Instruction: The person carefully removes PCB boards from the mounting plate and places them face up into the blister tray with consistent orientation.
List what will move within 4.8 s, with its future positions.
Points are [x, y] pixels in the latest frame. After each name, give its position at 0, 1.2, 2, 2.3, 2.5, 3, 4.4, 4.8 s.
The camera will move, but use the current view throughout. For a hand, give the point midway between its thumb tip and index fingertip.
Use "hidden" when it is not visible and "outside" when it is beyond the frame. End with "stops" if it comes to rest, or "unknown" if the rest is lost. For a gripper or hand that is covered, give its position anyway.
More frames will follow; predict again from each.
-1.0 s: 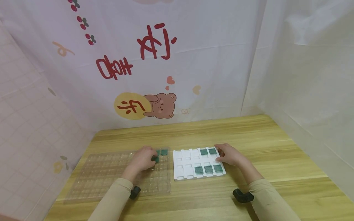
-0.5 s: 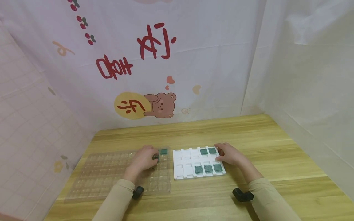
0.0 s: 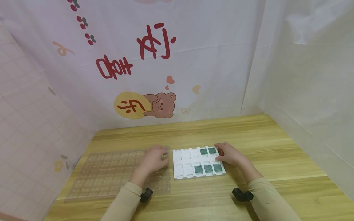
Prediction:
small green PCB: [199, 169] [199, 169] [199, 169] [199, 169] [199, 169] [199, 169] [199, 168] [193, 164]
left hand: [167, 160] [196, 163] [199, 169] [199, 171] [198, 172] [198, 172] [199, 171] [195, 166]

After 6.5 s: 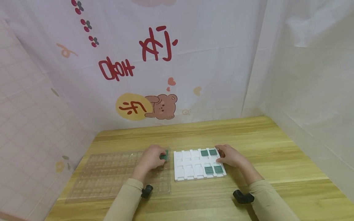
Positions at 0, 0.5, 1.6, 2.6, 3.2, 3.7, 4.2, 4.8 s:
left hand: [165, 159] [165, 160] [165, 161] [169, 155] [179, 153] [194, 155] [204, 155] [207, 153]

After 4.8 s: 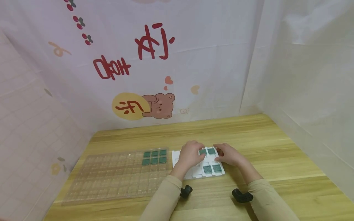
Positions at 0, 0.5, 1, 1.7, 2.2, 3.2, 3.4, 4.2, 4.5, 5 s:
small green PCB: [202, 152] [202, 152] [202, 152] [203, 152] [203, 151] [203, 151] [203, 151] [206, 152] [203, 154] [195, 158]

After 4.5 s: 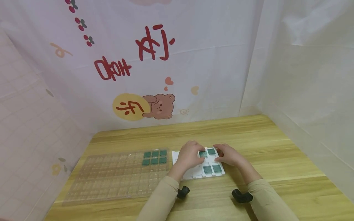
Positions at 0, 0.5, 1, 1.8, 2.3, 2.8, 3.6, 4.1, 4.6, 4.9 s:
small green PCB: [203, 154] [195, 158] [182, 165] [149, 168] [143, 168] stops
left hand: [205, 155] [197, 159] [183, 167] [150, 170] [145, 170] [145, 171] [145, 171] [145, 171] [146, 171] [147, 168]

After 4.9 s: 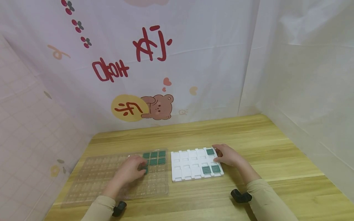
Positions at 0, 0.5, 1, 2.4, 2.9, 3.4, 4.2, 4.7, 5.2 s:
left hand: [146, 169] [154, 164] [166, 162] [201, 164] [206, 165] [208, 170] [207, 172] stops

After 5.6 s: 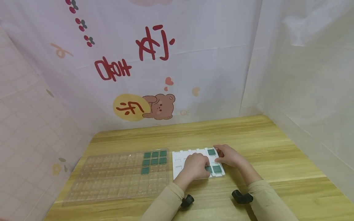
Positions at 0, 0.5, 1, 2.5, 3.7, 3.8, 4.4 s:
small green PCB: [209, 169] [207, 168] [202, 167] [160, 169] [152, 168] stops
left hand: [208, 172] [208, 170] [202, 170] [161, 172] [154, 171] stops

